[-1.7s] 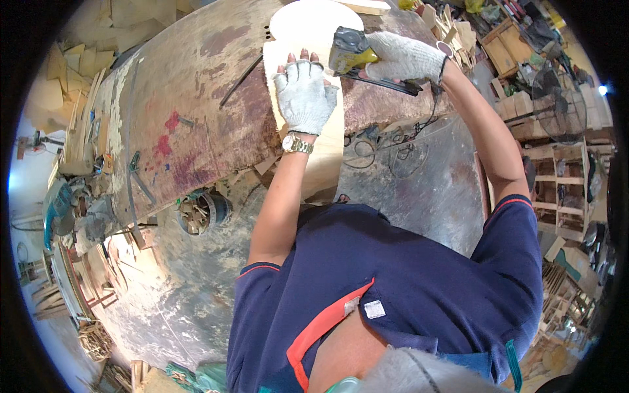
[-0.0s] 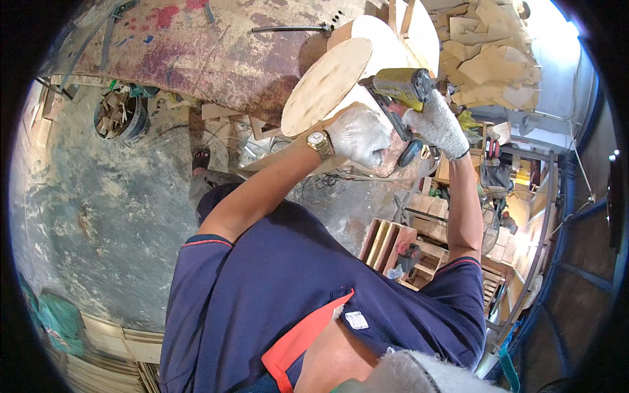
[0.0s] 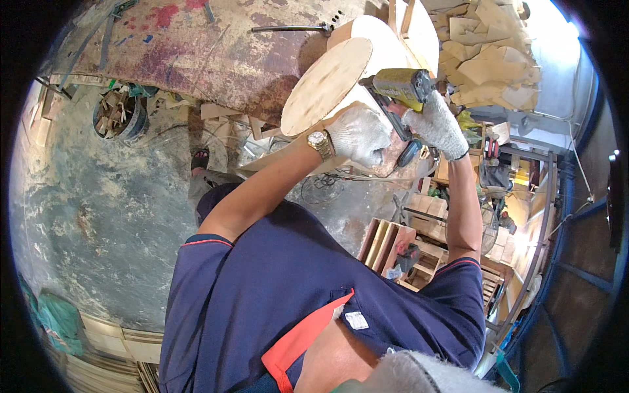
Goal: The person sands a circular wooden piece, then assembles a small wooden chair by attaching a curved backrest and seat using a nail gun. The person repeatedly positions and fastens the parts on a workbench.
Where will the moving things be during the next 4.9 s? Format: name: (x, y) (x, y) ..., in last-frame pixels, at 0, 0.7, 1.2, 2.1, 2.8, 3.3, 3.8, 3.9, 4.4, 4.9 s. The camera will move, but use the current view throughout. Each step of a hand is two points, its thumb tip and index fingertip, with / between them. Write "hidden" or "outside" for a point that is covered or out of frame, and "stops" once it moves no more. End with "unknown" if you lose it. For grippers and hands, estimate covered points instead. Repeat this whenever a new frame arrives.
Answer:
yellow pneumatic nail gun: (401, 90) (414, 89) (413, 94) (409, 123) (384, 141) (370, 157) (367, 160) (371, 160) (400, 112) (404, 100)
oval wooden form wrapped with thin plywood strip: (342, 96) (341, 90) (339, 90) (358, 92) (353, 96) (355, 98) (358, 99) (362, 94) (344, 96) (342, 93)
left hand: (372, 153)/(367, 143) (381, 144)/(375, 137) (392, 140)/(387, 136) (352, 124)/(363, 102) (351, 117)/(360, 89) (352, 116)/(361, 89) (353, 117)/(363, 89) (348, 115)/(349, 81) (342, 115)/(318, 90) (348, 117)/(323, 91)
right hand: (395, 110)/(393, 85) (402, 103)/(403, 80) (401, 107)/(401, 82) (406, 142)/(409, 127) (391, 162)/(403, 136) (374, 173)/(385, 144) (375, 174)/(384, 146) (377, 174)/(387, 145) (387, 126)/(394, 114) (387, 113)/(393, 100)

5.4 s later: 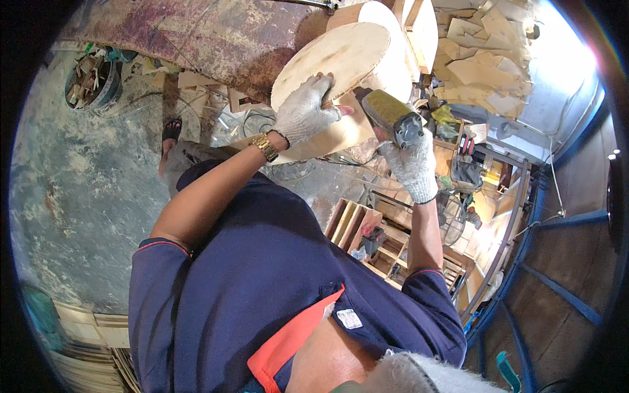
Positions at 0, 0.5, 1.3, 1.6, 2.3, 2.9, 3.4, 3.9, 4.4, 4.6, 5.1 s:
yellow pneumatic nail gun: (390, 117) (388, 130) (358, 145) (367, 154) (354, 104) (378, 126) (378, 126) (354, 108) (396, 109) (447, 115) (423, 77)
oval wooden form wrapped with thin plywood strip: (342, 79) (342, 77) (350, 86) (350, 87) (326, 88) (334, 106) (350, 100) (351, 98) (349, 89) (343, 84) (337, 81)
left hand: (347, 113)/(326, 76) (344, 119)/(329, 77) (330, 121)/(322, 80) (321, 120)/(309, 76) (300, 106)/(296, 77) (335, 103)/(298, 73) (361, 99)/(364, 56) (358, 128)/(371, 97) (370, 132)/(381, 104) (374, 132)/(387, 108) (381, 122)/(392, 111)
right hand: (377, 137)/(385, 116) (370, 146)/(383, 114) (362, 163)/(371, 124) (375, 168)/(383, 136) (348, 112)/(358, 108) (367, 124)/(344, 110) (369, 105)/(361, 103) (343, 112)/(355, 112) (390, 116)/(388, 111) (432, 128)/(433, 116) (414, 97)/(416, 80)

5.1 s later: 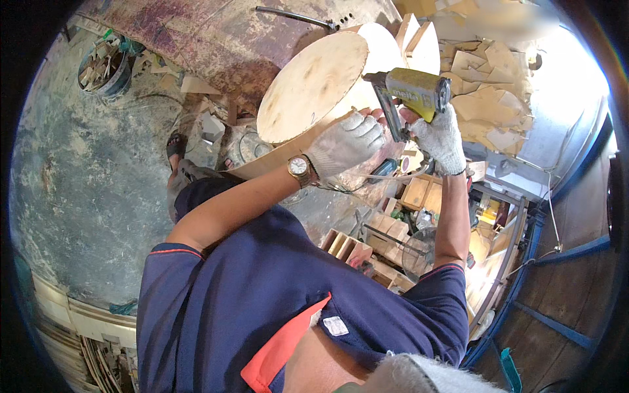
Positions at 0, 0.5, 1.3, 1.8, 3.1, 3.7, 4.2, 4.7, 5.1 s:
yellow pneumatic nail gun: (413, 93) (417, 76) (405, 93) (424, 105) (409, 124) (396, 93) (408, 121) (356, 132) (370, 150)
oval wooden form wrapped with thin plywood strip: (324, 95) (323, 92) (326, 87) (338, 89) (348, 100) (337, 96) (346, 103) (341, 106) (318, 100)
left hand: (367, 140)/(379, 129) (366, 134)/(377, 125) (373, 154)/(364, 145) (366, 149)/(368, 137) (361, 117)/(370, 107) (346, 146)/(353, 137) (351, 141)/(348, 137) (334, 127)/(337, 109) (289, 121)/(259, 86)
right hand: (401, 113)/(405, 96) (406, 96)/(407, 85) (395, 113)/(399, 94) (414, 124)/(419, 103) (402, 145)/(411, 132) (383, 113)/(399, 84) (400, 139)/(411, 127) (346, 131)/(357, 125) (317, 152)/(335, 126)

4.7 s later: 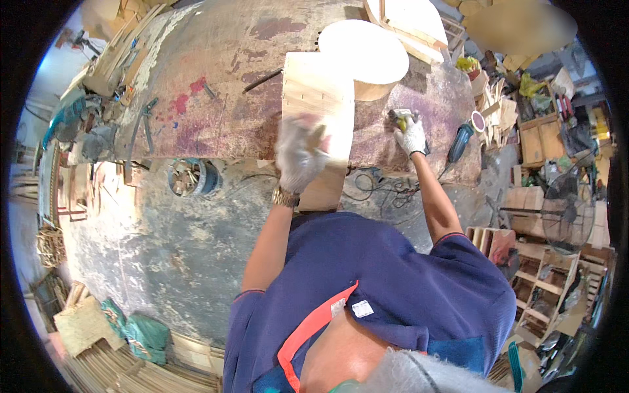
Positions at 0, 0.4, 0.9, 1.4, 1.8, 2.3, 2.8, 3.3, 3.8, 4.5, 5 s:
yellow pneumatic nail gun: (401, 121) (407, 131) (407, 131) (404, 122) (413, 117) (415, 112) (383, 22) (328, 35) (334, 34) (338, 53) (354, 62)
left hand: (328, 137)/(315, 123) (297, 155)/(266, 143) (321, 124)/(308, 95) (370, 135)/(342, 96) (377, 132)/(351, 92) (369, 134)/(353, 96) (365, 123)/(357, 96) (366, 121)/(357, 98) (367, 121)/(358, 99) (367, 119)/(358, 99) (384, 124)/(366, 99)
right hand: (394, 126)/(401, 114) (338, 165)/(348, 132) (343, 132)/(349, 120) (403, 128)/(414, 123) (403, 133)/(417, 117) (408, 123)/(413, 116) (399, 48)/(392, 41) (350, 51)/(344, 44) (356, 52)/(354, 45) (359, 77)/(353, 65) (369, 89)/(361, 69)

